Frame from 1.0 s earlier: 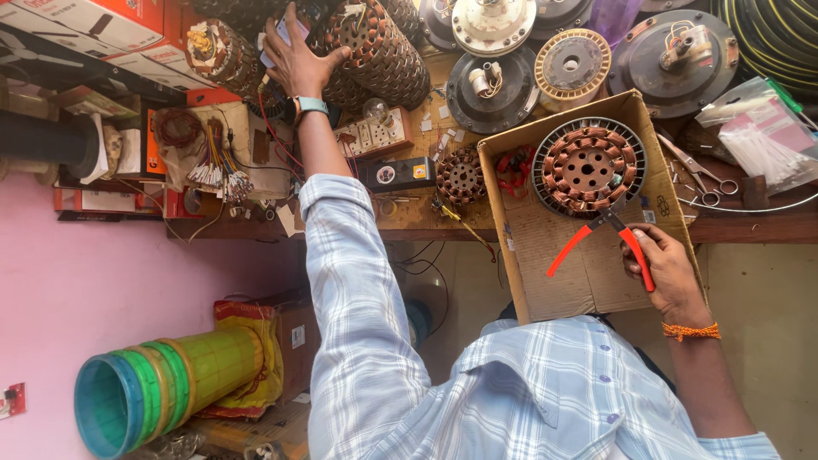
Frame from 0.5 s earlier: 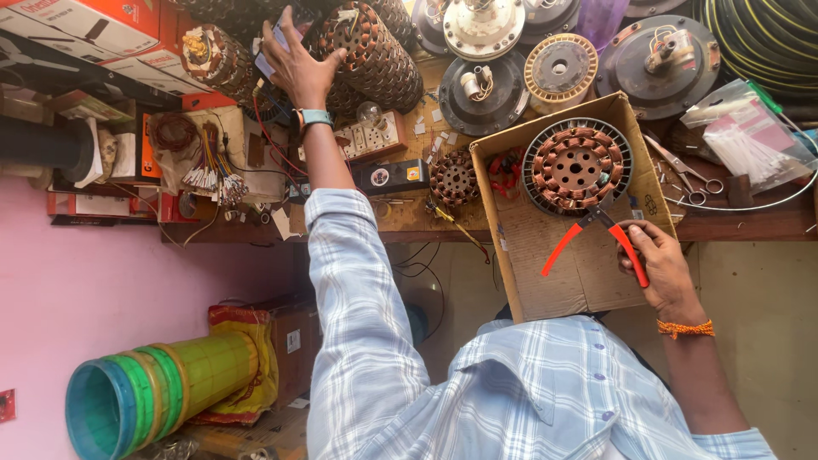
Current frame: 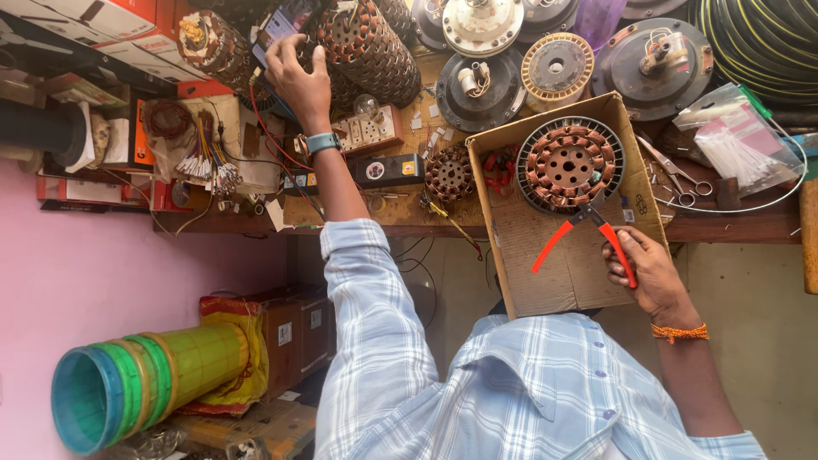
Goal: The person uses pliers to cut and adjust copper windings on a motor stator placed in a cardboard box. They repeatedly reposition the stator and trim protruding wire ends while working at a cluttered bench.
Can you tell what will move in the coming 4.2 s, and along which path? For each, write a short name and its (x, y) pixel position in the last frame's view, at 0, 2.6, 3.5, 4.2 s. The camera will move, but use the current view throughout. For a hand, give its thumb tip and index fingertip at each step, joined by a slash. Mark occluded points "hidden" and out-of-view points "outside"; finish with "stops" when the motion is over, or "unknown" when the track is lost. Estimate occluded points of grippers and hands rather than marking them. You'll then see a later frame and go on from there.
red-handled cutting pliers: (587, 227) (565, 229) (662, 249) (656, 242)
copper-wound motor stator: (567, 165) (546, 166) hidden (562, 167)
left hand: (320, 42)/(298, 27) (531, 126)/(521, 135) unknown
right hand: (624, 235)/(609, 235) (559, 242)/(567, 226) (674, 263)/(657, 242) (670, 246)/(661, 228)

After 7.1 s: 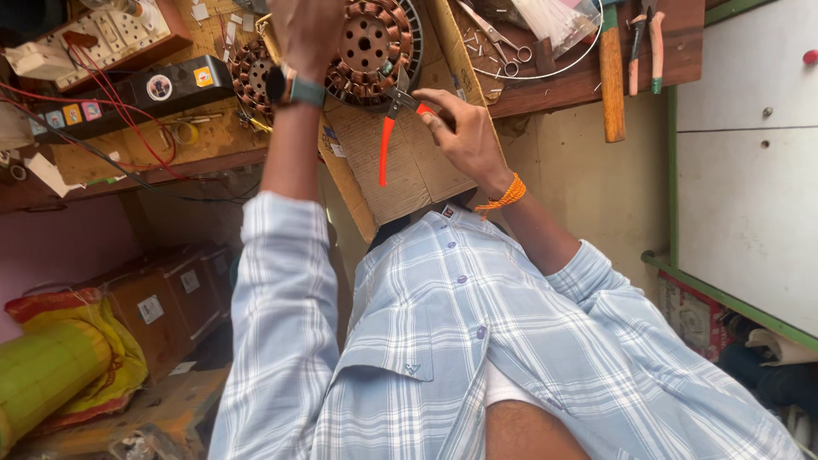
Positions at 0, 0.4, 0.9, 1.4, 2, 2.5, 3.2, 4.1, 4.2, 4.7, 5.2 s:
red-handled cutting pliers: (401, 115) (404, 118) (404, 125) (401, 130) (408, 117) (462, 146) (441, 146) (462, 138) (467, 139) (422, 122) hidden
copper-wound motor stator: (366, 45) (368, 45) (368, 45) (372, 48) (372, 46) (367, 45) (359, 45) (349, 34) stops
left hand: outside (389, 175)/(393, 181) (393, 178)/(384, 189) outside/(339, 1) outside outside outside (436, 135)/(434, 167) (438, 140)/(428, 170) (375, 158)/(377, 142) outside
right hand: (426, 117)/(417, 92) (437, 124)/(427, 101) (414, 129)/(376, 150) (403, 148)/(387, 162) (410, 138)/(417, 115) (450, 162)/(452, 158) (454, 156)/(441, 155) (476, 152)/(491, 121) (488, 163)/(492, 132) (457, 136)/(447, 116) outside

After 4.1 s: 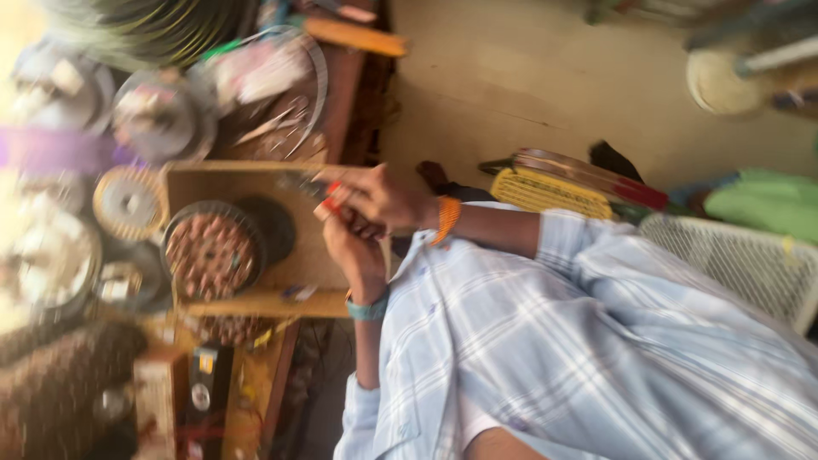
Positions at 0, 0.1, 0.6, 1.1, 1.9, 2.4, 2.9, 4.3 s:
red-handled cutting pliers: (325, 194) (330, 188) (293, 224) hidden hidden hidden (369, 36) (308, 231)
copper-wound motor stator: (210, 256) (210, 256) (210, 256) (210, 256) (210, 256) (210, 256) (210, 256) (226, 235)
left hand: (319, 210)/(346, 224) (324, 210)/(348, 229) (280, 288)/(271, 280) outside outside outside outside (176, 220)/(184, 220)
right hand: (333, 192)/(313, 169) (352, 183)/(327, 169) (332, 191)/(315, 189) outside outside outside (362, 70)/(360, 65) (317, 213)/(312, 219)

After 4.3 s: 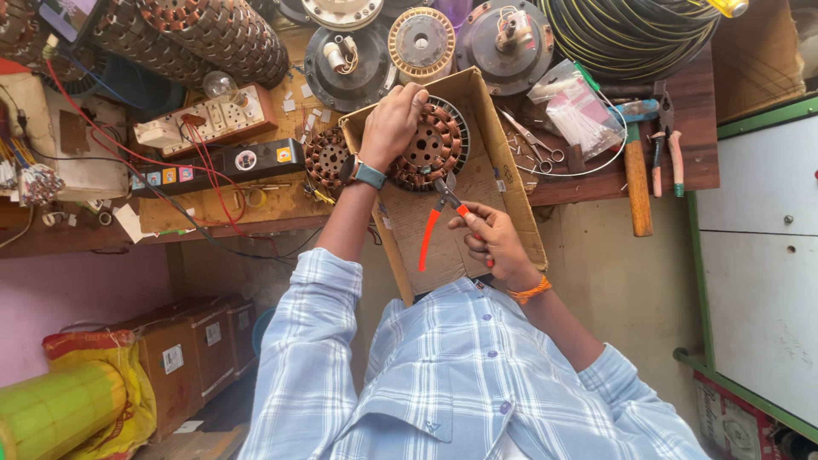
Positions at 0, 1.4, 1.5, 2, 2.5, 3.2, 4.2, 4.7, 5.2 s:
red-handled cutting pliers: (447, 210) (453, 201) (451, 197) (459, 194) (465, 201) (457, 206) (438, 215) (452, 199) (494, 214)
left hand: (422, 93)/(418, 95) (421, 76)/(412, 63) (390, 82)/(390, 82) (183, 12)/outside (204, 20)/outside (406, 217)/(401, 211) (409, 109)/(382, 93) (399, 109)/(396, 94) (402, 105)/(405, 89)
right hand: (470, 214)/(458, 208) (475, 187)/(460, 188) (481, 191)/(459, 188) (488, 191)/(475, 188) (492, 199)/(480, 197) (487, 203)/(474, 201) (435, 221)/(423, 231) (451, 206)/(453, 199) (484, 215)/(479, 220)

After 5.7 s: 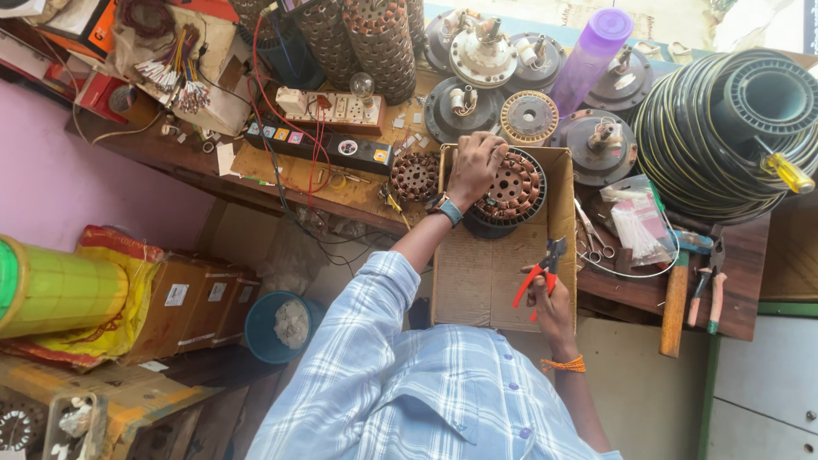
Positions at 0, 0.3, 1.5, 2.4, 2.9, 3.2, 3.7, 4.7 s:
red-handled cutting pliers: (543, 272) (555, 288) (568, 251) (503, 260) (498, 256) (496, 257) (506, 255) (503, 248)
copper-wound motor stator: (504, 184) (503, 187) (503, 187) (501, 192) (496, 197) (498, 199) (499, 195) (503, 192)
left hand: (507, 148)/(502, 144) (506, 204)/(512, 202) (528, 259)/(521, 284) (491, 148)/(486, 155) (508, 163)/(502, 153) (505, 161)/(499, 155) (507, 160)/(501, 154) (509, 161)/(509, 152)
right hand: (538, 274)/(524, 272) (589, 280)/(551, 276) (586, 263)/(584, 248) (526, 266)/(516, 256) (521, 260)/(512, 265) (517, 257)/(517, 262) (520, 253)/(533, 234) (516, 242)/(521, 233)

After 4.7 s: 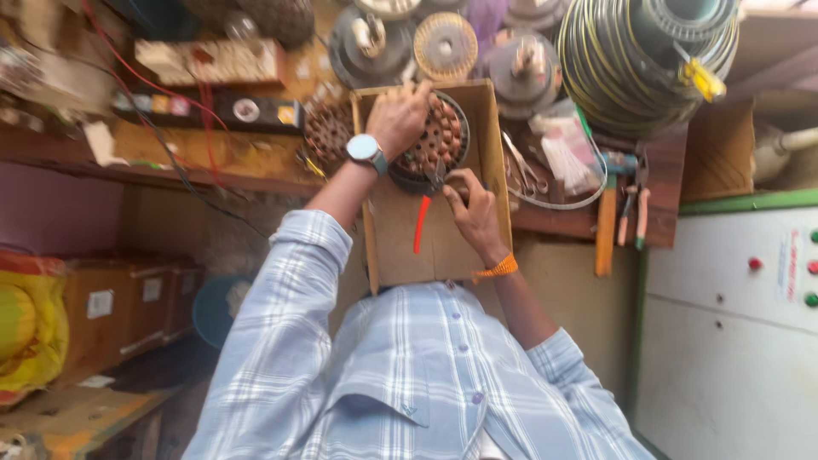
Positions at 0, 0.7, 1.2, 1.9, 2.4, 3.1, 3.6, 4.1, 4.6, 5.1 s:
left hand: (428, 100)/(427, 90) (431, 254)/(434, 262) (267, 55)/(264, 47) outside outside outside (353, 165)/(348, 155) (407, 248)/(401, 255) (406, 239)/(395, 250) (426, 86)/(415, 85)
right hand: (446, 190)/(451, 179) (450, 197)/(442, 194) (443, 205)/(435, 202) (446, 216)/(441, 209) (444, 219)/(438, 212) (440, 221)/(433, 214) (445, 219)/(436, 216) (446, 220)/(443, 220) (444, 209)/(404, 219) (440, 210)/(401, 220)

